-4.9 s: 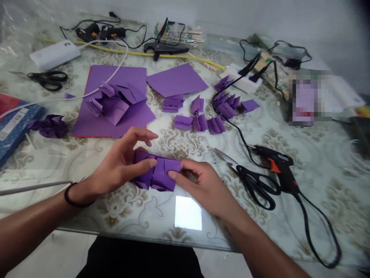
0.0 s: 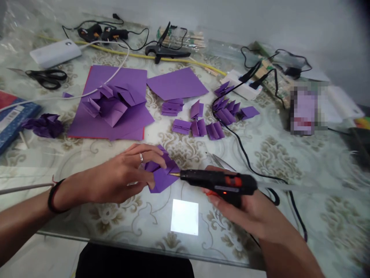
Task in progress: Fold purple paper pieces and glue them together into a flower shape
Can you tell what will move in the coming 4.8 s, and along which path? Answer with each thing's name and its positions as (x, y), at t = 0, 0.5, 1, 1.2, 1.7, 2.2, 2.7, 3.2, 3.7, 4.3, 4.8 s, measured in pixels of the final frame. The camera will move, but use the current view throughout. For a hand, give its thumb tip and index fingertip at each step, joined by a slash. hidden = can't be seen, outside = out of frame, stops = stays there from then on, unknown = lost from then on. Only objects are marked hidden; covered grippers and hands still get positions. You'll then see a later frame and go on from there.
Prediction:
black and orange hot glue gun: (224, 185) (203, 178) (202, 177) (200, 178) (200, 177) (199, 178) (200, 178) (202, 181) (203, 184) stops
left hand: (145, 177)/(151, 191) (148, 175)/(157, 183) (144, 176)/(155, 180) (147, 174)/(156, 179) (150, 174)/(154, 178) (149, 174)/(155, 179) (149, 174)/(156, 178) stops
right hand: (211, 191)/(205, 174) (189, 182)/(201, 190) (187, 179)/(199, 188) (187, 179)/(200, 188) (186, 178)/(199, 188) (188, 179)/(200, 188) (189, 180)/(200, 189) (192, 182)/(202, 191) (194, 184)/(203, 193) (196, 185)/(206, 196) (194, 186)/(206, 197)

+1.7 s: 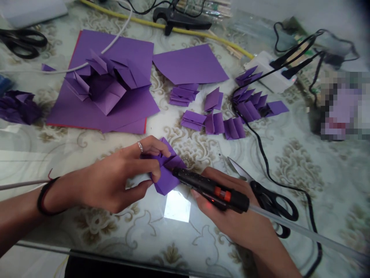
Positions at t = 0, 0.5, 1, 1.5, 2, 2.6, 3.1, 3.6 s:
black and orange hot glue gun: (217, 192) (215, 192) (216, 193) (220, 196) (221, 201) (221, 203) (220, 205) (219, 208)
right hand: (194, 186)/(210, 201) (196, 186)/(212, 201) (197, 187)/(212, 202) (201, 190)/(214, 204) (204, 193)/(216, 208) (205, 195)/(220, 212) (203, 196)/(220, 213) (204, 203)/(218, 216)

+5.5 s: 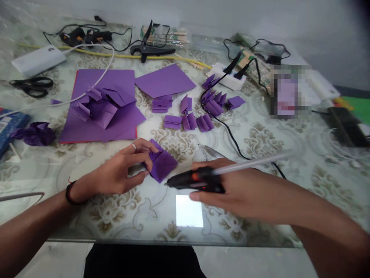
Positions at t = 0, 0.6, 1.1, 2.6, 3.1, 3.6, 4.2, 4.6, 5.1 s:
left hand: (146, 169)/(149, 174) (156, 166)/(159, 159) (153, 164)/(158, 167) (146, 178)/(158, 172) (146, 176)/(159, 171) (146, 176)/(159, 170) (144, 180)/(159, 172) (143, 181)/(159, 173) (142, 181)/(160, 174)

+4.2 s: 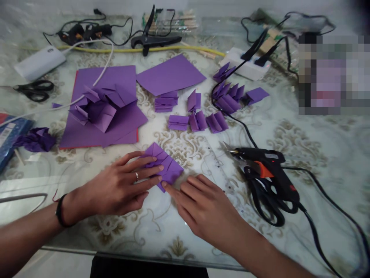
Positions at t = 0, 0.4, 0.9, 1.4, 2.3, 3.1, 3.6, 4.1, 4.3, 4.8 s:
folded purple paper piece: (160, 166) (160, 166) (159, 167) (159, 165) (159, 169) (157, 168) (153, 167) (152, 161) (157, 168) (172, 189)
left hand: (145, 189)/(161, 180) (144, 190)/(162, 181) (143, 189)/(163, 183) (145, 187)/(164, 179) (143, 179)/(152, 175) (144, 186)/(156, 179) (143, 176)/(152, 171) (151, 191)/(155, 193) (144, 198)/(149, 192) (128, 166)/(129, 172)
right hand: (176, 196)/(163, 182) (174, 193)/(164, 179) (174, 191)/(165, 178) (175, 188)/(166, 176) (196, 180)/(182, 176) (182, 182)/(170, 177) (188, 181)/(179, 163) (169, 177)/(176, 146) (180, 171)/(182, 150) (187, 169)/(184, 164)

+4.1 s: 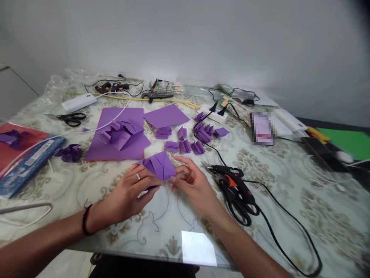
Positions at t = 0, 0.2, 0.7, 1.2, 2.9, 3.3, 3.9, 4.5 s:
folded purple paper piece: (158, 168) (161, 171) (170, 188) (163, 199) (150, 177) (156, 192) (159, 179) (158, 179)
black and orange hot glue gun: (234, 176) (234, 176) (234, 176) (234, 176) (234, 176) (234, 176) (232, 175) (229, 164)
left hand: (156, 187)/(160, 187) (153, 189)/(157, 183) (142, 170)/(142, 174) (139, 170)/(141, 175) (152, 169)/(147, 175) (159, 187)/(159, 172) (157, 185)/(166, 172) (153, 192)/(160, 192)
right hand: (168, 177)/(172, 160) (175, 175)/(176, 163) (179, 172)/(178, 173) (172, 178)/(170, 178) (163, 178)/(168, 188) (164, 178)/(165, 182) (232, 183)/(236, 182) (213, 177)/(218, 177)

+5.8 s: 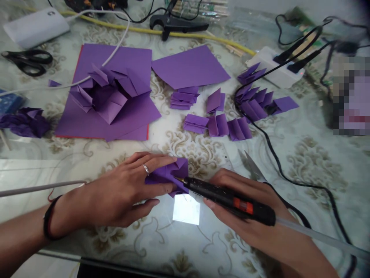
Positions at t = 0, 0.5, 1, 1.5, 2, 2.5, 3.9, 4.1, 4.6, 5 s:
black and orange hot glue gun: (236, 203) (222, 200) (219, 198) (219, 198) (222, 199) (225, 199) (237, 189) (237, 186) (222, 183) (253, 198)
right hand: (206, 194)/(215, 206) (201, 190)/(212, 203) (203, 191)/(212, 203) (203, 190)/(210, 202) (206, 191)/(215, 203) (210, 191)/(219, 204) (217, 185)/(232, 196) (212, 182)/(229, 193) (209, 178)/(215, 181) (226, 187)/(233, 186)

